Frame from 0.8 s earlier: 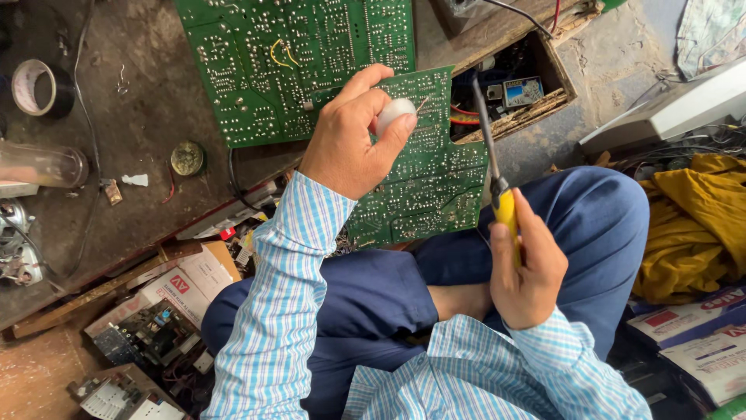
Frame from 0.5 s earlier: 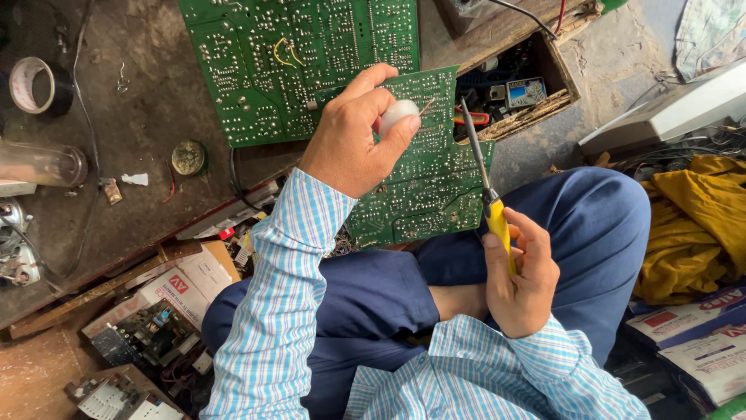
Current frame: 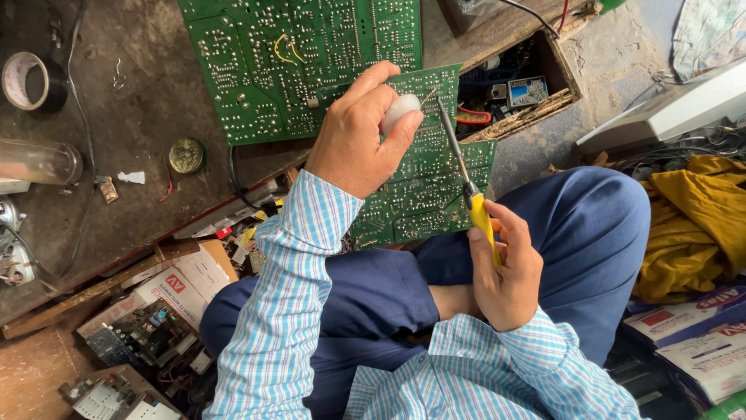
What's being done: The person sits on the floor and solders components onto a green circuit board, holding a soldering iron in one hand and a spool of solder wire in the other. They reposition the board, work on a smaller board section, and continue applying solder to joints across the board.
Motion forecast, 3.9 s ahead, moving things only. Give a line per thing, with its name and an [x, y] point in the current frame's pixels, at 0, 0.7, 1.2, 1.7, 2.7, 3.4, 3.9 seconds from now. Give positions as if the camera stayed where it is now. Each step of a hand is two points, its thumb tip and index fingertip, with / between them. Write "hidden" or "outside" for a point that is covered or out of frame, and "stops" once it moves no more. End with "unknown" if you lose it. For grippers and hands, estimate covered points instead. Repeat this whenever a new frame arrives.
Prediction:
right hand: [475, 232]/[490, 203] [474, 225]/[485, 198] [474, 225]/[481, 198] [476, 224]/[484, 196] [486, 247]/[496, 217] [476, 232]/[485, 204] [474, 230]/[480, 203]

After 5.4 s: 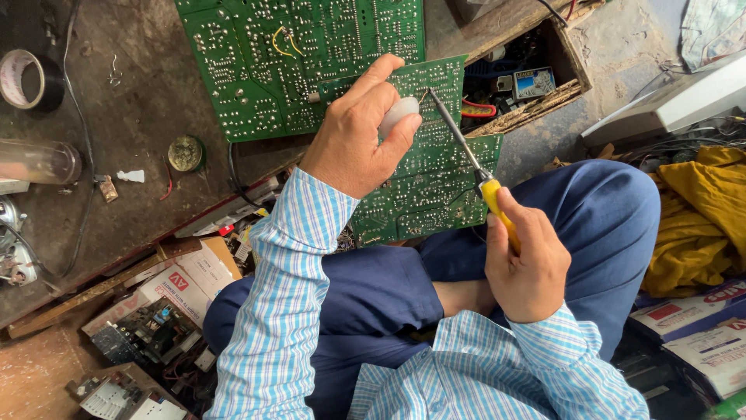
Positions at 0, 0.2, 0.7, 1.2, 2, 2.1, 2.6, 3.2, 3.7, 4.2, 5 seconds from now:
yellow-handled soldering iron: [483, 177] [483, 176] [538, 185] [497, 177] [483, 171] [483, 172] [475, 174] [467, 176] [471, 177] [476, 185] [497, 104]
white solder wire spool: [400, 113] [400, 112] [400, 117] [405, 106] [408, 104] [408, 105] [408, 106] [409, 106] [408, 107] [410, 111] [407, 165]
left hand: [413, 119]/[392, 111] [413, 119]/[392, 111] [413, 123]/[389, 123] [420, 109]/[398, 106] [421, 109]/[398, 107] [422, 109]/[398, 105] [423, 109]/[399, 105] [421, 110]/[399, 105] [421, 111]/[398, 110] [422, 115]/[401, 110] [418, 169]/[396, 161]
right hand: [493, 216]/[504, 190] [498, 216]/[506, 189] [551, 234]/[560, 200] [513, 220]/[524, 191] [496, 214]/[505, 186] [495, 214]/[503, 186] [489, 218]/[492, 188] [479, 217]/[480, 191] [485, 222]/[488, 192] [484, 231]/[490, 201] [489, 155]/[494, 124]

